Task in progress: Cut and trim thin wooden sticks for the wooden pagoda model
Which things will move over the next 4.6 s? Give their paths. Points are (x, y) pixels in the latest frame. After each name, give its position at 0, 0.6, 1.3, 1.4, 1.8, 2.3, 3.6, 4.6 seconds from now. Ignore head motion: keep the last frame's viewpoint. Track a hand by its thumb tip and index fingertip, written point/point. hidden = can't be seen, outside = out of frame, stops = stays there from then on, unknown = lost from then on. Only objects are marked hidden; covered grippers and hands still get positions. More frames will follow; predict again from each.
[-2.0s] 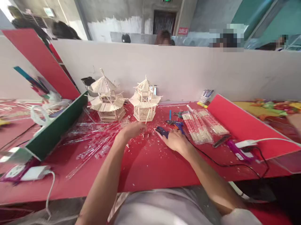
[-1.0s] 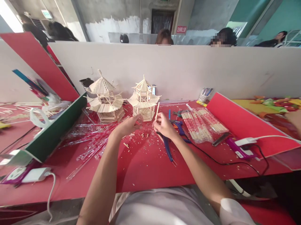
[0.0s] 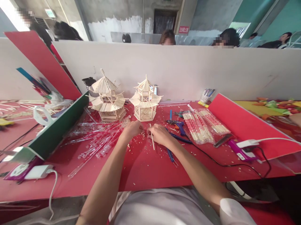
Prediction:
thin wooden stick: (152, 137) (151, 137) (151, 137) (151, 137) (151, 136) (153, 134) (168, 126) (172, 126)
left hand: (140, 130)/(143, 132) (143, 130)/(144, 131) (144, 129)/(144, 131) (143, 129)/(144, 131) (140, 133)/(146, 134) (145, 129)/(148, 128) (156, 124)/(158, 116) (156, 125)/(157, 119)
right hand: (149, 136)/(148, 134) (147, 136)/(147, 134) (147, 135)/(147, 133) (147, 135)/(147, 134) (148, 135)/(149, 134) (148, 130)/(153, 130) (155, 122)/(164, 122) (155, 123)/(165, 123)

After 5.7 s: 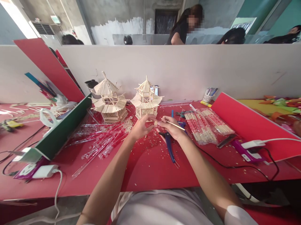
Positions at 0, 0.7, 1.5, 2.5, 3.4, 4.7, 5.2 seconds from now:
thin wooden stick: (175, 126) (172, 127) (169, 113) (169, 116) (167, 116) (166, 114) (168, 115)
left hand: (156, 125)/(155, 118) (153, 125)/(155, 120) (145, 132)/(147, 131) (159, 121)/(155, 122) (154, 121)/(152, 122) (146, 121)/(148, 121) (154, 121)/(157, 121)
right hand: (157, 123)/(166, 123) (155, 123)/(164, 123) (162, 116)/(158, 122) (157, 121)/(160, 120) (154, 121)/(157, 121) (158, 118)/(158, 119) (158, 119)/(159, 117)

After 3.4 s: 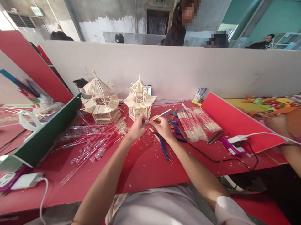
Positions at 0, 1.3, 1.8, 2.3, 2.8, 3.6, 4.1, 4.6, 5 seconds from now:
left hand: (147, 122)/(146, 122) (139, 121)/(142, 121) (148, 121)/(151, 121) (150, 122)/(150, 122) (150, 122)/(149, 123) (148, 124)/(149, 122) stops

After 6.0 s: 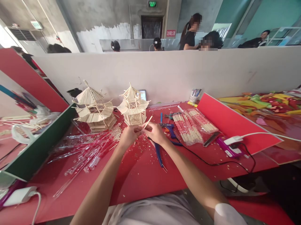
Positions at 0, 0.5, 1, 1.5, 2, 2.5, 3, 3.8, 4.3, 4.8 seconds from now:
blue-handled cutting pliers: (158, 152) (158, 152) (158, 152) (154, 144) (150, 136) (143, 138) (142, 138) (144, 139) (145, 136) (144, 134)
thin wooden stick: (147, 123) (147, 123) (144, 121) (141, 120) (143, 121) (143, 120) (145, 119) (148, 120) (151, 119) (152, 117)
left hand: (143, 132)/(144, 131) (144, 132)/(143, 132) (141, 133)/(139, 133) (140, 132)/(138, 131) (139, 134)/(139, 133) (136, 133)/(137, 133) (134, 131)/(137, 131) (133, 130)/(138, 130) (135, 127)/(138, 127) (135, 124)/(138, 124)
right hand: (142, 130)/(141, 128) (142, 130)/(141, 128) (147, 134)/(151, 129) unknown

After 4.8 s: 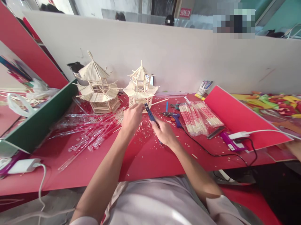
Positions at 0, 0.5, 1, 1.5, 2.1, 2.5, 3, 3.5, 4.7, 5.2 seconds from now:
blue-handled cutting pliers: (152, 119) (152, 119) (154, 123) (154, 122) (157, 125) (157, 124) (157, 123) (157, 121) stops
right hand: (152, 121)/(149, 115) (152, 121)/(149, 115) (153, 122)/(153, 128) (153, 122)/(151, 126) (155, 122)/(156, 129) (155, 121)/(157, 128) (156, 121)/(159, 129) (156, 120)/(159, 128) stops

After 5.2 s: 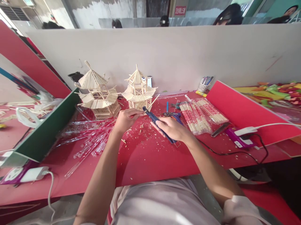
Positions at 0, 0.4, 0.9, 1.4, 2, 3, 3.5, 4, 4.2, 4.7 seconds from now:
thin wooden stick: (153, 103) (152, 102) (151, 102) (150, 103) (149, 104) (151, 107) (150, 109) (149, 110) (155, 106) (156, 106)
left hand: (142, 114)/(144, 113) (140, 116)/(145, 117) (141, 117)/(145, 119) (140, 117)/(144, 118) (140, 118)/(144, 119) (138, 119)/(144, 122) (138, 120)/(144, 123) (137, 121)/(144, 123) (135, 124)/(141, 126) (131, 124)/(138, 126)
right hand: (155, 121)/(157, 129) (155, 122)/(158, 130) (155, 124)/(158, 131) (156, 123)/(156, 129) (156, 124)/(156, 129) (155, 125)/(162, 133) (154, 125)/(161, 132) (154, 125)/(160, 132) (156, 121)/(161, 128) (159, 123)/(157, 125)

